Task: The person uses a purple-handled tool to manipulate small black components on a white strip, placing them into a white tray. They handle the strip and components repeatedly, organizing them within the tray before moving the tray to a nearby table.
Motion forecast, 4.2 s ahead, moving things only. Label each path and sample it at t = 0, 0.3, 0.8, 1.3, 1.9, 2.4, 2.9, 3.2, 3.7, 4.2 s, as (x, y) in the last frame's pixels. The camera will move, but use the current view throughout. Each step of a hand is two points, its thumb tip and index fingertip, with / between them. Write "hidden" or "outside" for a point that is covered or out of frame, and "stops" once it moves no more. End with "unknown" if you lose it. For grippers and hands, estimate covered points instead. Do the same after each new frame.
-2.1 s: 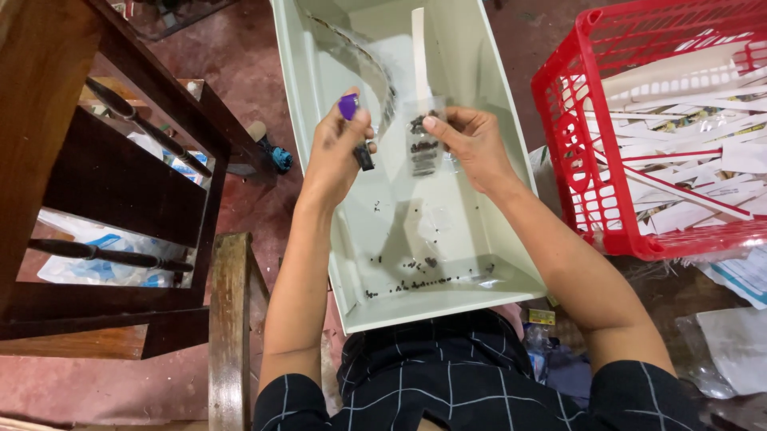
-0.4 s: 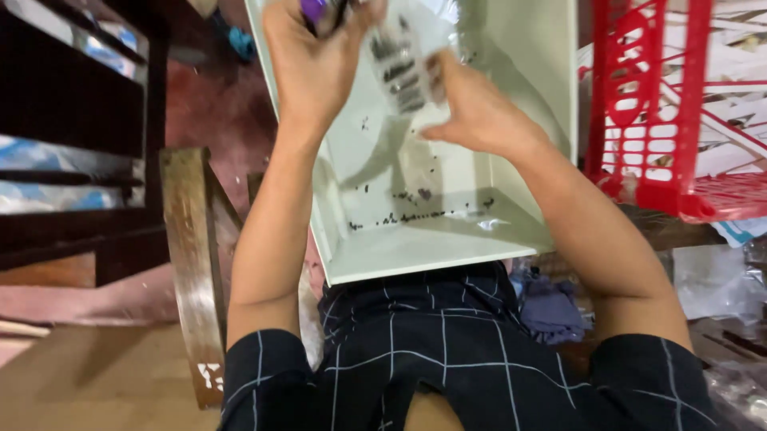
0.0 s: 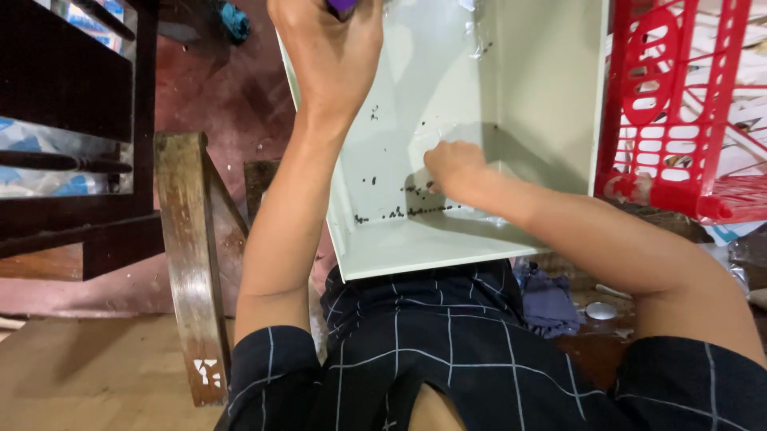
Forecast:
purple stapler: (340, 7) outside (386, 11) (384, 6) (386, 7) (382, 4) (385, 2) outside (433, 28) (425, 33)
white strip with stapled packets: (409, 38) (398, 15) (424, 33) (431, 65) (434, 44) (430, 33) (432, 41) (453, 34) (461, 24) (479, 32)
small clear packet of black bits: (429, 186) (439, 153) (473, 33) (483, 18) (463, 51) (455, 49) (445, 57) (464, 32) hidden hidden
left hand: outside/(324, 22) outside (436, 17)/(420, 14) (444, 17)/(421, 28) (454, 29)/(429, 30) (435, 21)/(412, 29) (439, 23)/(420, 2) outside (454, 59)/(453, 4) (460, 51)/(448, 27)
right hand: (433, 192)/(443, 171) (438, 167)/(432, 170) (480, 11)/outside outside (452, 28)/(461, 13) (430, 69)/(435, 38) (438, 54)/(438, 41) (460, 26)/(459, 18) (466, 31)/(461, 22) (465, 37)/(467, 11)

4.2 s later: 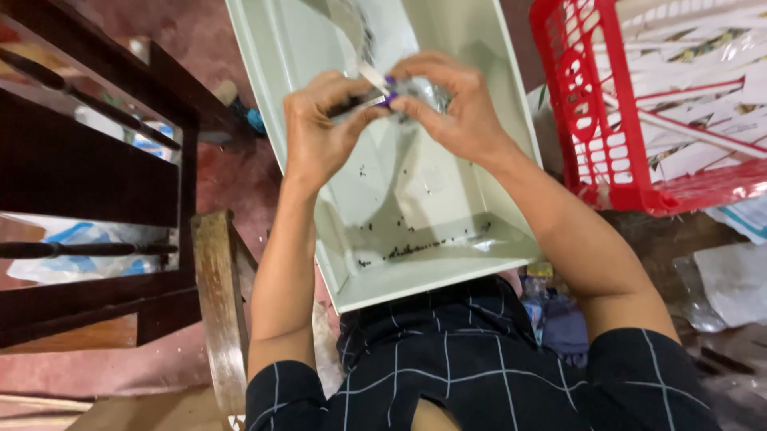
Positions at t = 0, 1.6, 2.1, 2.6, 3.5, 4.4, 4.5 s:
purple stapler: (363, 102) hidden hidden outside (168, 149) (201, 145) (201, 140)
pale green plastic tray: (386, 114) (318, 105) (290, 87) (250, 61) (306, 117) (309, 101) (311, 103)
white strip with stapled packets: (405, 93) (279, 166) (257, 159) (228, 150) (281, 216) (293, 197) (293, 200)
left hand: (392, 109)/(380, 95) (116, 73)/(105, 80) unknown

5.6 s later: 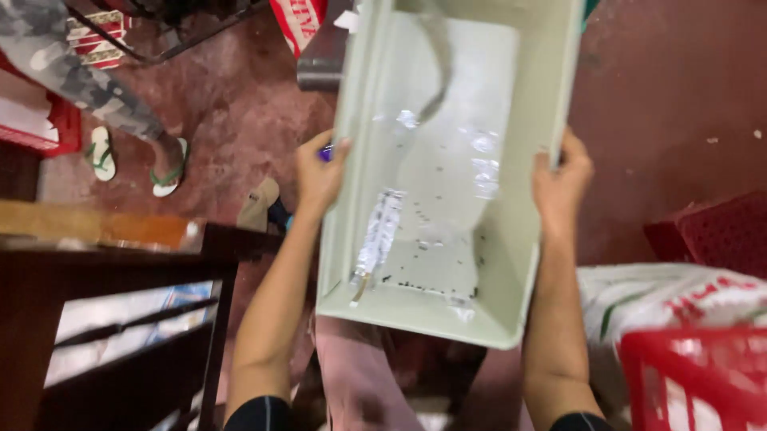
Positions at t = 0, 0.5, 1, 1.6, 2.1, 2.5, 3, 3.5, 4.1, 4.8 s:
purple stapler: (326, 152) (356, 123) (362, 121) (356, 128) (353, 144) (348, 128) (336, 86) (326, 49) (316, 13) (322, 28)
pale green plastic tray: (443, 150) (484, 117) (495, 106) (484, 124) (478, 135) (483, 140) (513, 128) stops
white strip with stapled packets: (378, 239) (393, 210) (398, 208) (394, 216) (394, 222) (405, 220) hidden hidden hidden hidden
left hand: (350, 141)/(347, 131) (386, 110)/(377, 98) (382, 109)/(381, 100) (376, 120)/(367, 127) (376, 141)/(360, 143) (366, 104)/(346, 108) (339, 57)/(335, 58) (324, 18)/(322, 18) (319, 7)/(316, 11) (320, 24)/(316, 25)
right hand: (539, 150)/(555, 124) (564, 142)/(585, 114) (567, 132)/(591, 114) (561, 150)/(568, 150) (563, 151)/(574, 146) (564, 138)/(576, 146) outside outside outside outside

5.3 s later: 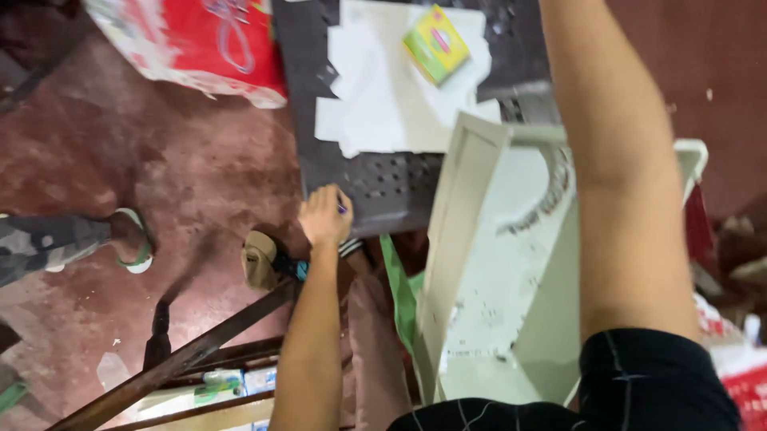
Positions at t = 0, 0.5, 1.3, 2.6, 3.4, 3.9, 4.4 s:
purple stapler: (340, 207) (344, 197) (341, 196) (288, 7) outside (307, 6) (295, 19)
handful of small clear packets: hidden hidden (569, 206) hidden hidden (494, 302) (494, 302)
left hand: (338, 193)/(337, 195) (344, 190)/(343, 190) (339, 188)/(336, 187) outside outside (317, 11)/outside (298, 12)/outside

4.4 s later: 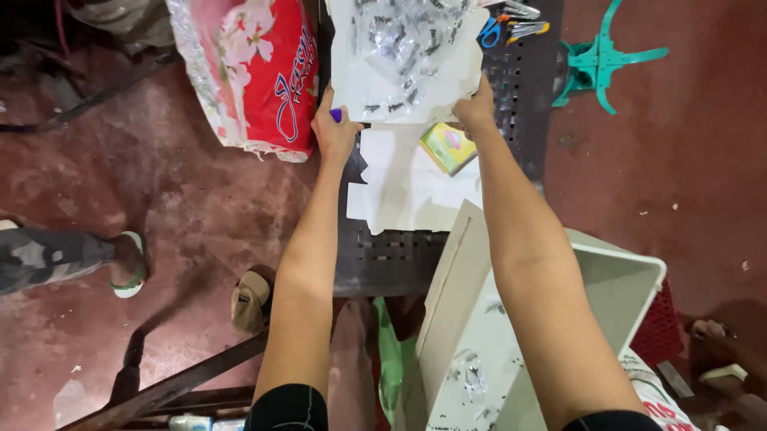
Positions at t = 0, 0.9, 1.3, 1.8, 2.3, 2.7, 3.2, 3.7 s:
purple stapler: (337, 115) (404, 428) outside outside outside outside (364, 171) (350, 361)
white cardboard sheet: (405, 50) (529, 291) (543, 422) outside outside (549, 304) (419, 123) hidden
pile of small clear packets: (401, 38) (529, 279) outside outside outside stops
left hand: (340, 111)/(334, 80) (430, 397)/(425, 378) outside outside outside outside/(422, 418) (392, 173)/(368, 159) (369, 343)/(357, 334)
right hand: (461, 109)/(471, 69) (595, 377)/(630, 329) outside outside outside outside outside outside

